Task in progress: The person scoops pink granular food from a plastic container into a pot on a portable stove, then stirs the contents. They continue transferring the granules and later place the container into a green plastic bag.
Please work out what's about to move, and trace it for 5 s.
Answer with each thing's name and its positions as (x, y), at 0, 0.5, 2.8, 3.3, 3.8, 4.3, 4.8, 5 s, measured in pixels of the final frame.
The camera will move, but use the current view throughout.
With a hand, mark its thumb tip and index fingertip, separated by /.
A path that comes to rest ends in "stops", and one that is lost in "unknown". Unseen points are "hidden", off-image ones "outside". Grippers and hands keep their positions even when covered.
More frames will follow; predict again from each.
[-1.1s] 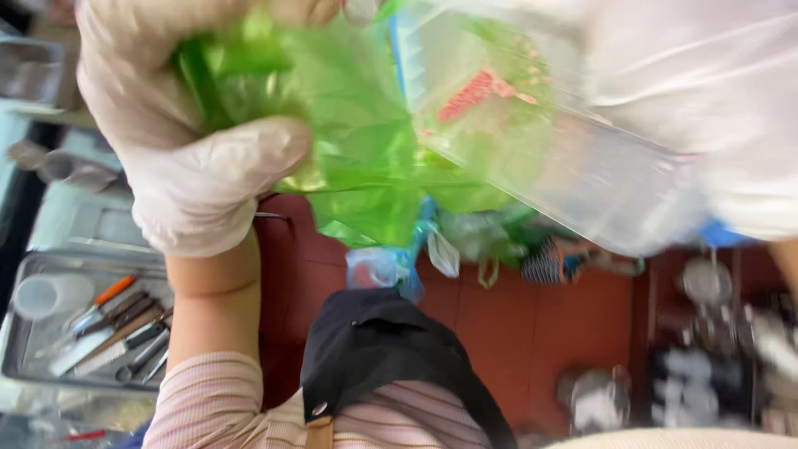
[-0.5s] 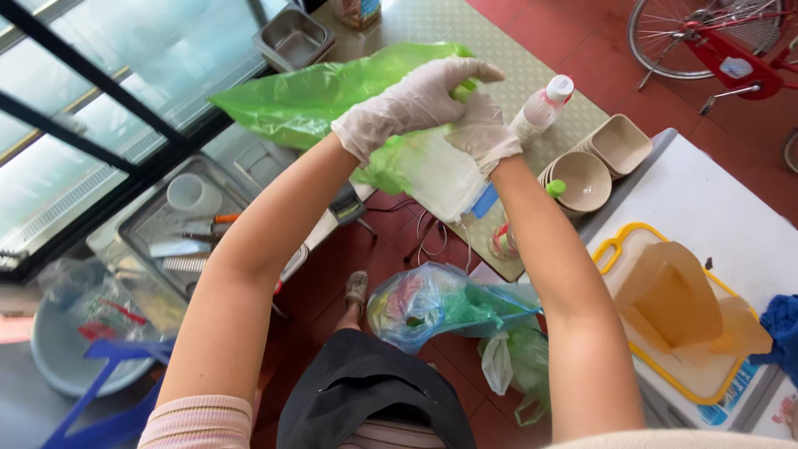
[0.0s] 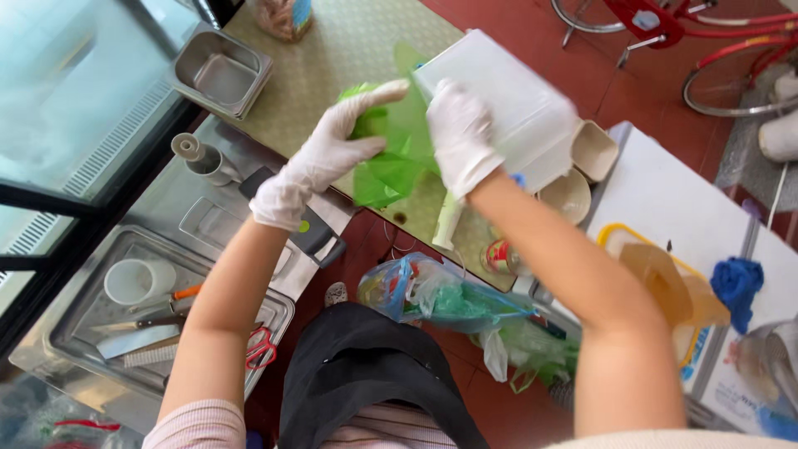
green plastic bag: (389, 145) (375, 157) outside outside outside outside outside outside
clear plastic container with blue clips: (505, 106) (422, 132) hidden hidden hidden hidden hidden hidden
bunch of clear printed plastic wrappers: (72, 424) (72, 424) (72, 424) (53, 428) (93, 418) outside outside outside
left hand: (379, 147)/(401, 90) (374, 177)/(361, 128) outside unknown
right hand: (448, 98)/(450, 96) (392, 143)/(378, 128) outside (68, 444)/outside (58, 439)/(64, 422) outside outside outside

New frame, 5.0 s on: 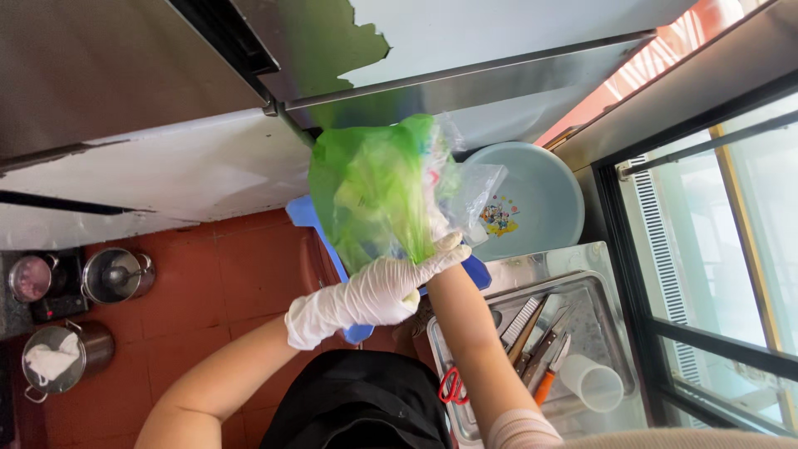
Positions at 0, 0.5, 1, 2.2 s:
green plastic bag: (372, 193) (412, 197) (368, 260) (368, 249)
bunch of clear printed plastic wrappers: (439, 185) (385, 192) (382, 247) (385, 234)
small white plastic piece: (477, 236) (477, 236) (477, 236) (485, 212)
left hand: (405, 289)/(456, 246) (348, 215)/(374, 161) (285, 302)/(270, 254) (304, 284)/(292, 241)
right hand: (364, 186)/(365, 165) (357, 208)/(360, 184) (488, 246)/(480, 219) (479, 212)/(489, 203)

